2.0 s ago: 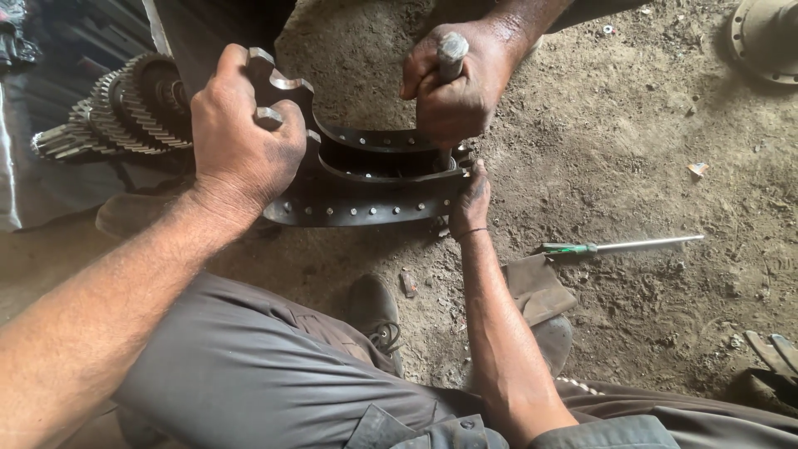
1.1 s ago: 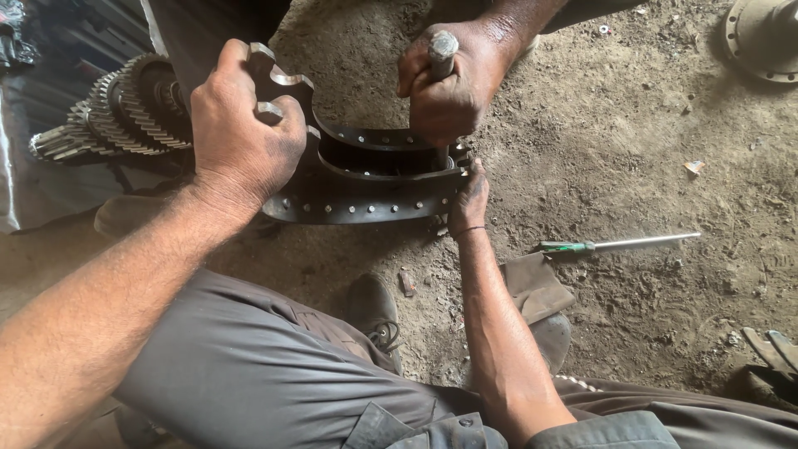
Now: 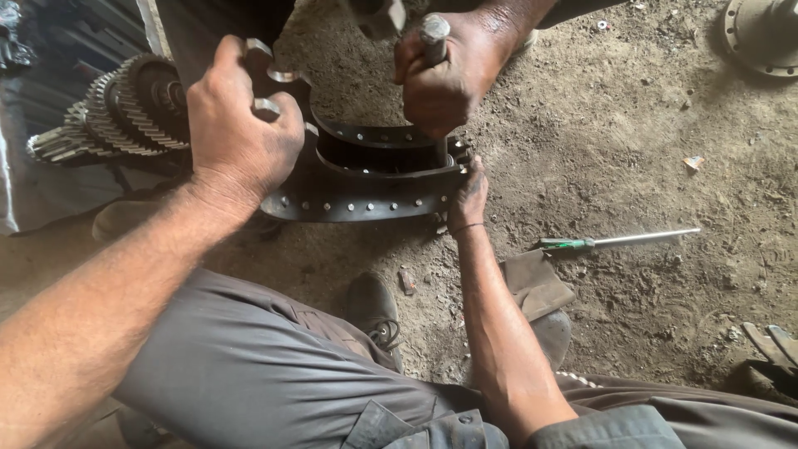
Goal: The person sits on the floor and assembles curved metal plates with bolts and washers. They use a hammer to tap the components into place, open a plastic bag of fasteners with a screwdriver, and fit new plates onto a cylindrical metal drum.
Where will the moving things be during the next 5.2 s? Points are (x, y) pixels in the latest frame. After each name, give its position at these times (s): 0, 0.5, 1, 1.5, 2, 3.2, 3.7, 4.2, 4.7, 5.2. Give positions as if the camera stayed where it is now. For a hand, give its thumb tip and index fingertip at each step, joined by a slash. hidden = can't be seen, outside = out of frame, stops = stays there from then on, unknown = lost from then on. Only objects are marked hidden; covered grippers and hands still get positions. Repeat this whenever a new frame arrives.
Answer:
black curved riveted brake shoe: (354, 175) (353, 181) (423, 192) (592, 248) (773, 230) outside stops
left hand: (269, 92)/(266, 73) (279, 109)/(277, 96) (478, 119)/(476, 103) (699, 187)/(716, 165) outside outside (774, 315)/(788, 334) outside (695, 354)/(688, 343) (601, 388)/(596, 375)
right hand: (480, 161)/(457, 158) (468, 160)/(455, 159) (546, 189)/(520, 187) (658, 332)/(646, 313) (701, 340)/(679, 319) outside outside outside outside outside

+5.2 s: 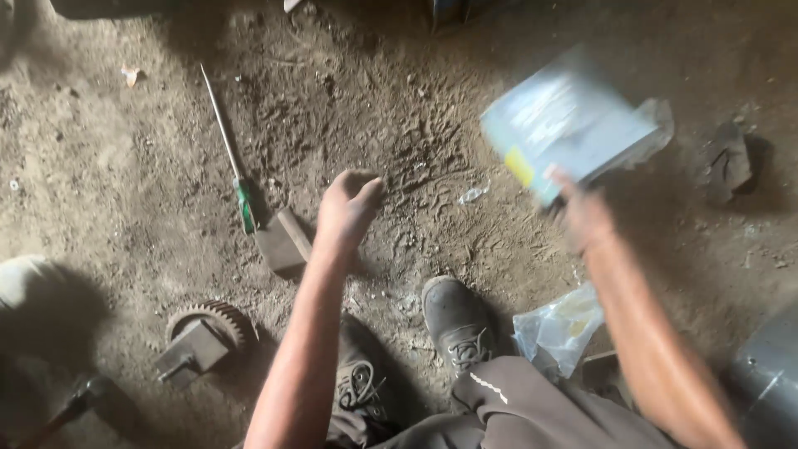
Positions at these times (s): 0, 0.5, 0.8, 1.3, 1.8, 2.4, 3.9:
green-handled screwdriver: (231, 156) (231, 156) (231, 156) (231, 156) (282, 192) (491, 212) (436, 182)
folded brown sandpaper sheet: (284, 242) (284, 242) (350, 250) (628, 128) (713, 183) stops
plastic-wrapped stack of green-edged brake linings: (567, 125) (403, 162) (402, 166) (409, 165) (409, 165) (423, 161) (420, 155)
small clear plastic rivet bag: (551, 112) (401, 174) (398, 176) (408, 170) stops
left hand: (375, 180)/(371, 176) (345, 218)/(308, 205) (347, 257)/(340, 247) (338, 183)/(323, 166) (324, 231)/(328, 234) (423, 200)/(374, 141) (440, 198)/(375, 128)
right hand: (556, 169)/(547, 180) (442, 169)/(464, 145) (444, 161)/(456, 135) (600, 179)/(625, 157) (469, 228)/(467, 213) (518, 241)/(512, 213) (462, 207)/(459, 200)

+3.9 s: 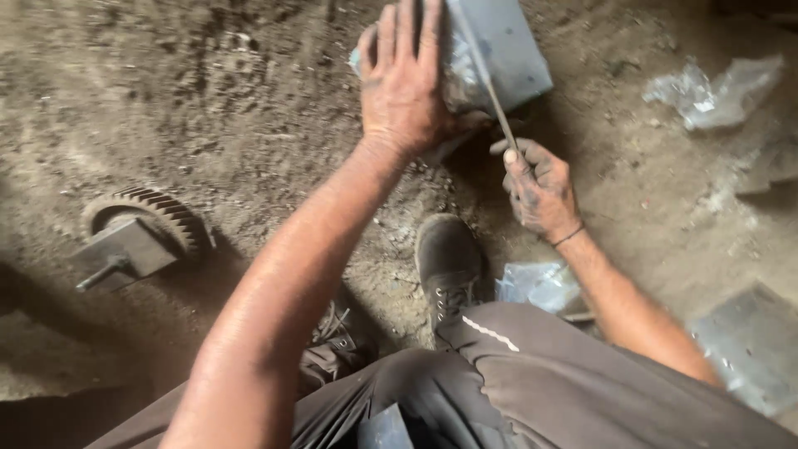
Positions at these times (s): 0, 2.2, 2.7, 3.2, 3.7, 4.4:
green-handled screwdriver: (499, 112) hidden hidden (551, 229) stops
plastic-wrapped stack of green-edged brake linings: (480, 62) (458, 117) (472, 110) (468, 111) (465, 111) (514, 185)
small clear plastic rivet bag: (461, 69) (452, 111) (432, 122) (442, 163) (469, 234) (612, 205)
right hand: (514, 151)/(507, 139) (452, 120)/(481, 103) (406, 93)/(447, 50) (451, 181)/(459, 150) (448, 226)/(456, 216) (560, 186)/(583, 176)

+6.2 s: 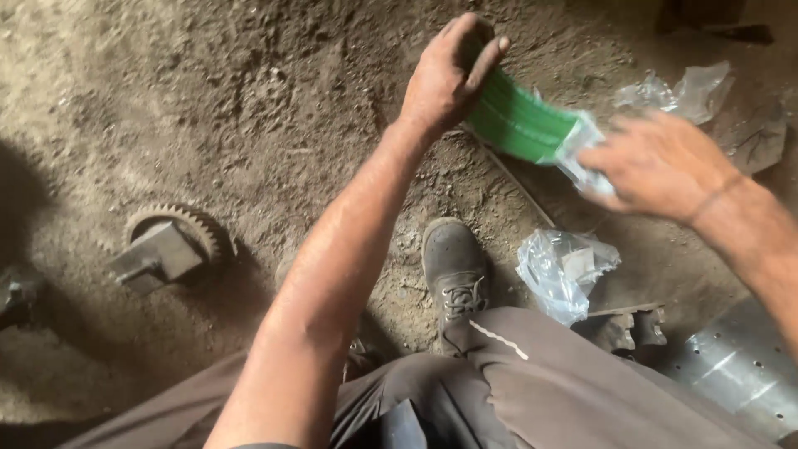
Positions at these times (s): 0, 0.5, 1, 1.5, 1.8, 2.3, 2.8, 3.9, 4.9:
green-handled screwdriver: (521, 190) (521, 190) (523, 187) (523, 186) (561, 189) hidden (633, 148) outside (732, 127)
plastic-wrapped stack of green-edged brake linings: (524, 118) (537, 111) (469, 122) stops
small clear plastic rivet bag: (673, 216) (668, 198) (630, 130) (600, 59) (651, 21) outside outside (636, 177) (436, 32)
torn plastic wrap with yellow label: (583, 152) (621, 166) (613, 164) (605, 161) stops
left hand: (499, 39)/(481, 32) (520, 32)/(489, 5) (621, 124)/(597, 93) (602, 54)/(613, 44) outside outside outside (626, 128)/(582, 3) (422, 9)/(441, 7)
right hand: (595, 185)/(600, 165) (640, 200)/(680, 171) (618, 171)/(661, 92) (530, 217)/(543, 207) (582, 225)/(580, 196) outside (613, 180)/(583, 67) outside (547, 91)/(542, 71)

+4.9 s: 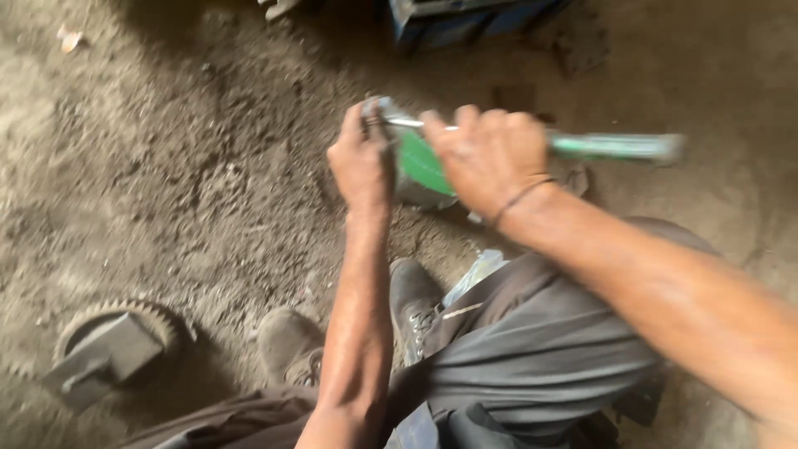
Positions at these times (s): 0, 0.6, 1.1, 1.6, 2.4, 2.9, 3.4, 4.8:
green-handled screwdriver: (542, 141) (457, 112) (467, 112) hidden hidden (377, 209) stops
small clear plastic rivet bag: (380, 115) (354, 85) (385, 124) (336, 116) (266, 198) (239, 213) (210, 194) (198, 187)
left hand: (372, 102)/(380, 102) (349, 101)/(319, 83) (405, 136)/(395, 142) (311, 118)/(321, 113) (241, 181)/(254, 178) (217, 208)/(236, 201) (212, 213)/(226, 210) (232, 191)/(245, 170)
right hand: (453, 135)/(448, 126) (379, 96)/(379, 90) (416, 86)/(419, 88) (348, 156)/(349, 132) (275, 196)/(280, 193) (236, 200)/(248, 199) (214, 202)/(212, 179) (196, 158)/(192, 152)

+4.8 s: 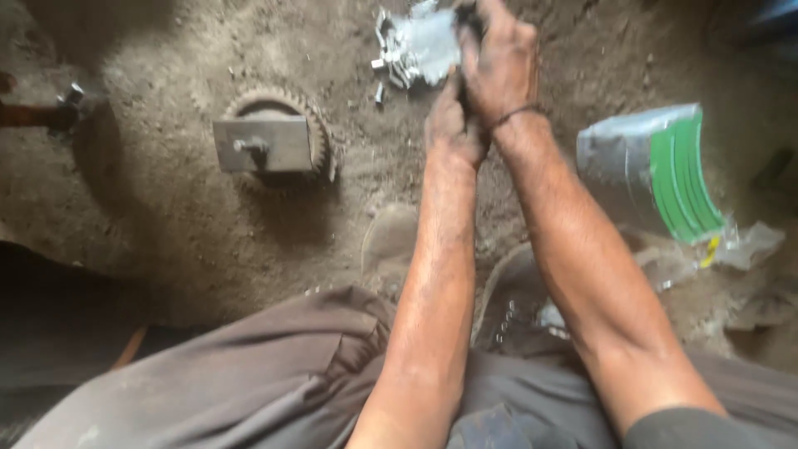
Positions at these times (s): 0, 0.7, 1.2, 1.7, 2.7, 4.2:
plastic-wrapped stack of green-edged brake linings: (651, 175) (651, 175) (657, 171) (626, 196) (592, 205) (611, 207)
small clear plastic rivet bag: (428, 44) (736, 80) (736, 80) hidden hidden hidden
grey perforated brake lining plate: hidden hidden hidden hidden (603, 208) (710, 265)
left hand: (452, 71)/(477, 57) (486, 67)/(497, 62) (585, 104)/(577, 93) (624, 167)/(610, 146) (606, 154)/(612, 145) (602, 160)/(581, 164)

